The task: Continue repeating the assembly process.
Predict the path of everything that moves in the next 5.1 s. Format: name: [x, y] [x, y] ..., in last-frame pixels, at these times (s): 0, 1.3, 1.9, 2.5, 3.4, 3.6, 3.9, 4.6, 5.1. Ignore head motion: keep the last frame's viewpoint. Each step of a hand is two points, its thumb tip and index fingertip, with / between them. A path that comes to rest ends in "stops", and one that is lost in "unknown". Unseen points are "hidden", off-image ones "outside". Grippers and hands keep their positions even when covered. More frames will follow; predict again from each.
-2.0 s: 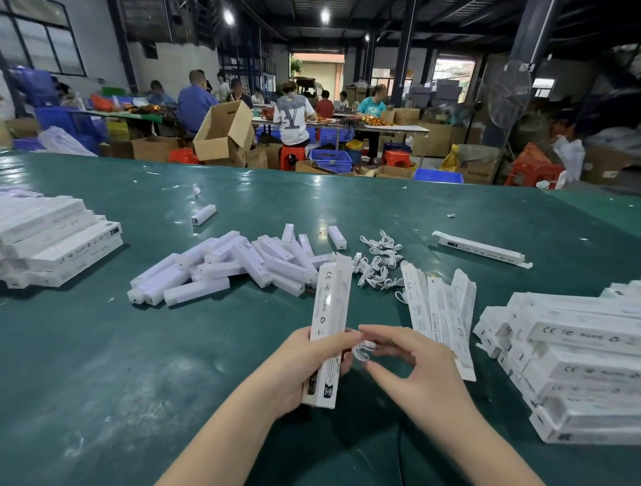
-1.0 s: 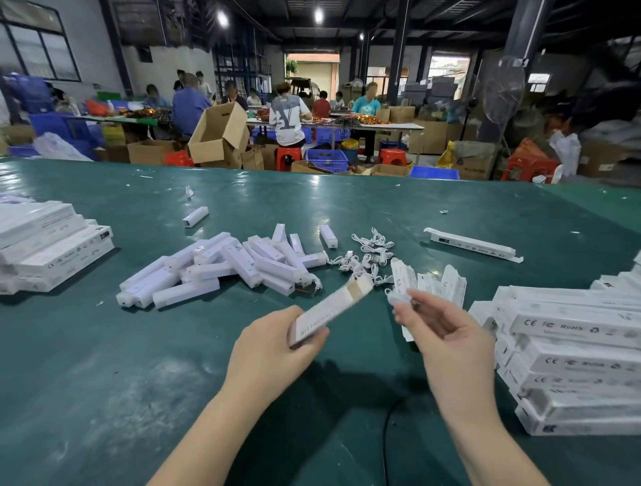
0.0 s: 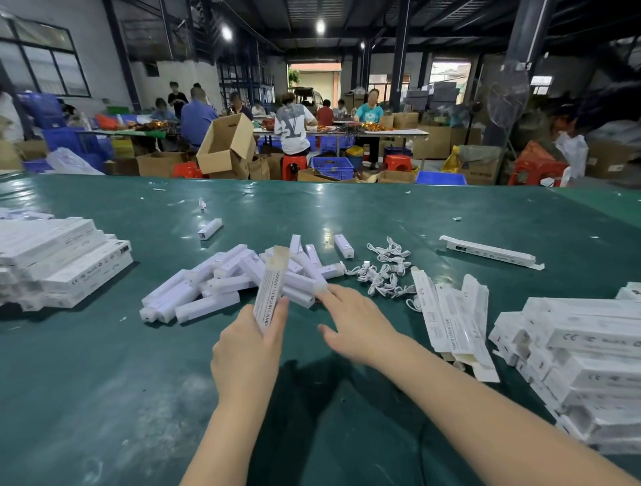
white printed lamp carton: [268, 293] [345, 330] [346, 341] [360, 360] [342, 321] [342, 321] [344, 328] [356, 353] [360, 359]
coiled white cable: hidden [404, 373] [404, 373] [404, 373] [404, 375] [407, 374] [413, 353] [411, 341] hidden
white LED lamp bar: [302, 284] [431, 305] [437, 331] [441, 340] hidden hidden hidden hidden hidden
left hand: [280, 297]/[264, 333] [351, 344]/[327, 340] [349, 354]/[339, 343] [373, 380]/[367, 354] [350, 339]/[341, 352] [348, 338]/[335, 354] [347, 344]/[337, 345] [354, 372]/[353, 354] [357, 377]/[360, 358]
right hand: [318, 319]/[316, 287] [446, 306]/[446, 299] [449, 327]/[438, 322] [432, 333]/[426, 310] [391, 376]/[387, 349] [393, 376]/[388, 354] [398, 352]/[395, 350] [401, 345]/[401, 324] [395, 350]/[401, 342]

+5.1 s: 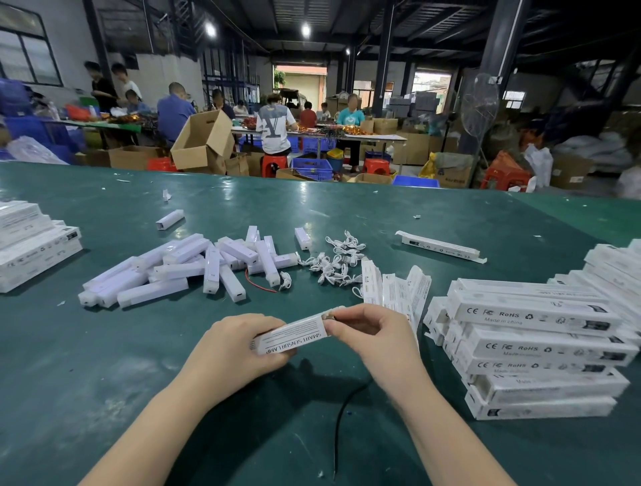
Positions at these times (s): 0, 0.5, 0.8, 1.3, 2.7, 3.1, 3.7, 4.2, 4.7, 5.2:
white printed lamp carton: [290, 336] [289, 336] [290, 331] [291, 329] [295, 324] [295, 324] [304, 314] [392, 281] [487, 278] [507, 281]
left hand: [289, 354]/[294, 337] [285, 355]/[288, 340] [286, 349]/[289, 336] [290, 349]/[294, 332] [301, 340]/[303, 317] [303, 340]/[303, 307] [307, 337]/[307, 311] [320, 350]/[314, 296] [317, 355]/[321, 314] [313, 350]/[321, 335]
right hand: [323, 326]/[327, 318] [334, 333]/[326, 318] [328, 324]/[329, 301] [327, 316]/[316, 301] [333, 305]/[322, 289] [332, 306]/[323, 288] [319, 311]/[335, 269] [341, 293]/[344, 280] [403, 274]/[404, 266] [346, 335]/[345, 316]

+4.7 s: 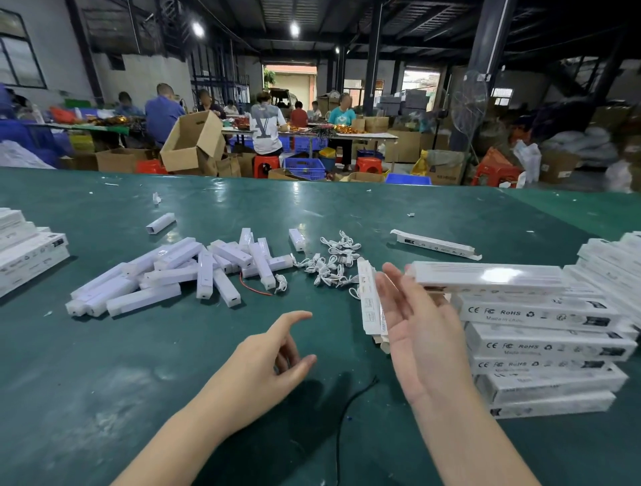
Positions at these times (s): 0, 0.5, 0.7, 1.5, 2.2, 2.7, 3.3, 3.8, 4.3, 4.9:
white printed lamp carton: [486, 278] [508, 280] stops
white printed lamp carton: [370, 298] [368, 296] [361, 294] [250, 315] [240, 308] [236, 308] [254, 303] [264, 303] [267, 304] [269, 310]
left hand: [315, 360]/[318, 318] [311, 355]/[318, 340] [307, 355]/[313, 348] [268, 299]/[271, 291] [262, 295]/[268, 287] [246, 289]/[265, 285] [263, 298]/[280, 288] [266, 300]/[286, 295] [265, 299]/[288, 297] [273, 298]/[296, 308]
right hand: [401, 275]/[402, 267] [344, 338]/[343, 318] [358, 337]/[352, 314] [301, 336]/[293, 322] [294, 341]/[289, 342] [278, 350]/[268, 330] [280, 358]/[288, 351] [271, 372]/[279, 360] [271, 373]/[277, 363] [265, 363]/[291, 345]

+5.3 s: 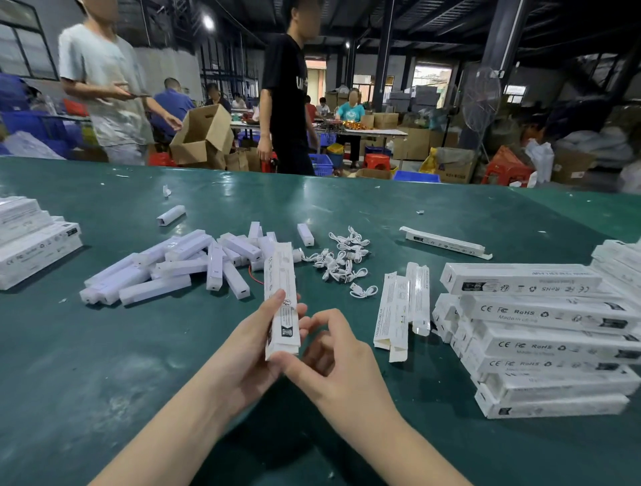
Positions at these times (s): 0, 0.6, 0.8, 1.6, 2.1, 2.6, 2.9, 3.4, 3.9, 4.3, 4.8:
white printed lamp carton: [281, 301] [287, 307] [283, 303] [294, 307] [198, 303] [205, 303] [217, 305] [249, 267] [299, 309] [299, 313] [303, 318]
white LED lamp bar: [235, 280] [235, 280] [235, 280] [235, 280] [235, 280] [234, 284] [268, 323] [307, 292] [399, 268] [379, 276] [363, 278]
left hand: [285, 288]/[309, 303] [296, 301]/[312, 307] [299, 305]/[306, 314] [310, 307]/[314, 328] [208, 286]/[223, 291] [211, 285]/[227, 290] [234, 295]/[239, 298] [255, 296]/[243, 304] [271, 330]/[257, 334] [276, 333]/[262, 338] [286, 342]/[270, 343]
right hand: [273, 362]/[301, 337] [269, 369]/[300, 343] [263, 376]/[291, 341] [271, 372]/[310, 351] [254, 328]/[252, 298] [243, 305]/[244, 306] [276, 345]/[292, 357] [321, 319]/[340, 286] [351, 282]/[437, 215] [337, 296]/[397, 225] [350, 295]/[382, 225]

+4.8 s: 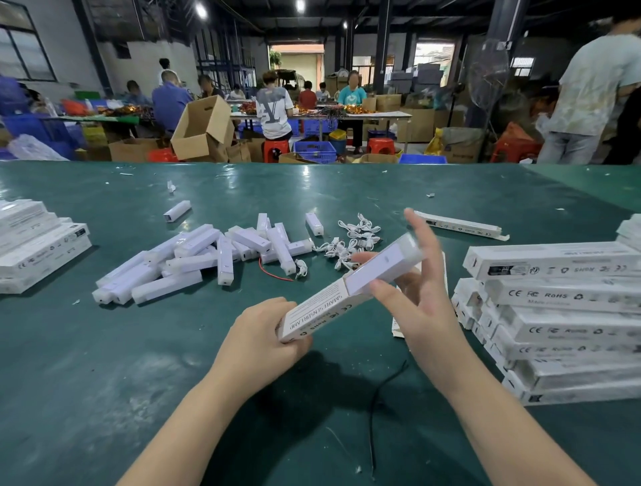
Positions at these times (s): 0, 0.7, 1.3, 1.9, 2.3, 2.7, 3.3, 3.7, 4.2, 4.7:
white printed lamp carton: [319, 310] [246, 277] [254, 269] [280, 322] [279, 322] [281, 326] [280, 326] [299, 293] [300, 322] [299, 332]
coiled white cable: [376, 279] [376, 279] [367, 290] [315, 303] [321, 310] [325, 330] [324, 315] [362, 267] [352, 295] [355, 309]
left hand: [303, 335]/[286, 337] [283, 282]/[276, 296] [296, 277]/[286, 295] [312, 301]/[319, 305] [321, 312]/[320, 305] [322, 325]/[324, 319] [321, 312]/[323, 310] [296, 312]/[280, 319] [300, 332]/[293, 331] [302, 339]/[295, 337]
right hand: [369, 285]/[401, 209] [365, 291]/[365, 266] [366, 295]/[359, 292] [317, 326]/[326, 284] [313, 339]/[322, 279] [308, 356]/[307, 310] [316, 330]/[311, 300] [364, 277]/[355, 267] [349, 301]/[346, 299] [348, 306]/[352, 299]

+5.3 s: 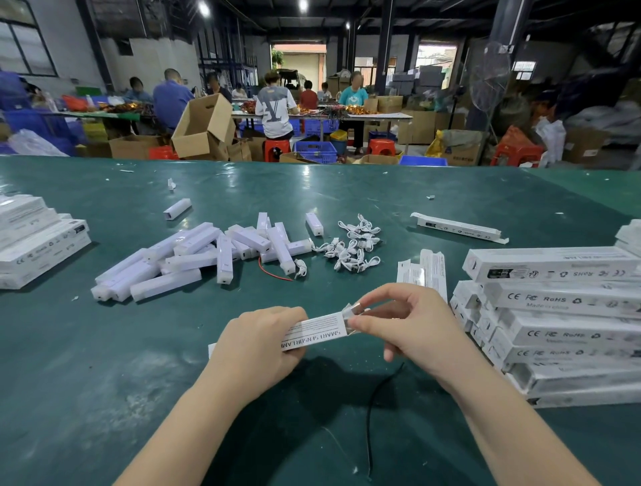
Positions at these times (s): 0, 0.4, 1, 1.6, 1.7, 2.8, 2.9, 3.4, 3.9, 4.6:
coiled white cable: [350, 319] [349, 320] [346, 313] [348, 314] [346, 314] [362, 332] [357, 328] [349, 325] hidden hidden
left hand: [300, 337]/[297, 332] [297, 337]/[294, 333] [294, 334]/[290, 329] [298, 337]/[292, 332] [297, 335]/[293, 332] [311, 338]/[310, 331] [308, 337]/[306, 331] [301, 336]/[303, 329] stops
right hand: [347, 320]/[356, 316] [347, 311]/[350, 319] [346, 304]/[340, 314] [348, 309]/[349, 310] [347, 308]/[348, 311] [363, 320]/[358, 324] [356, 323]/[359, 326] [347, 327]/[362, 327] [341, 320]/[356, 329] [345, 313]/[351, 322]

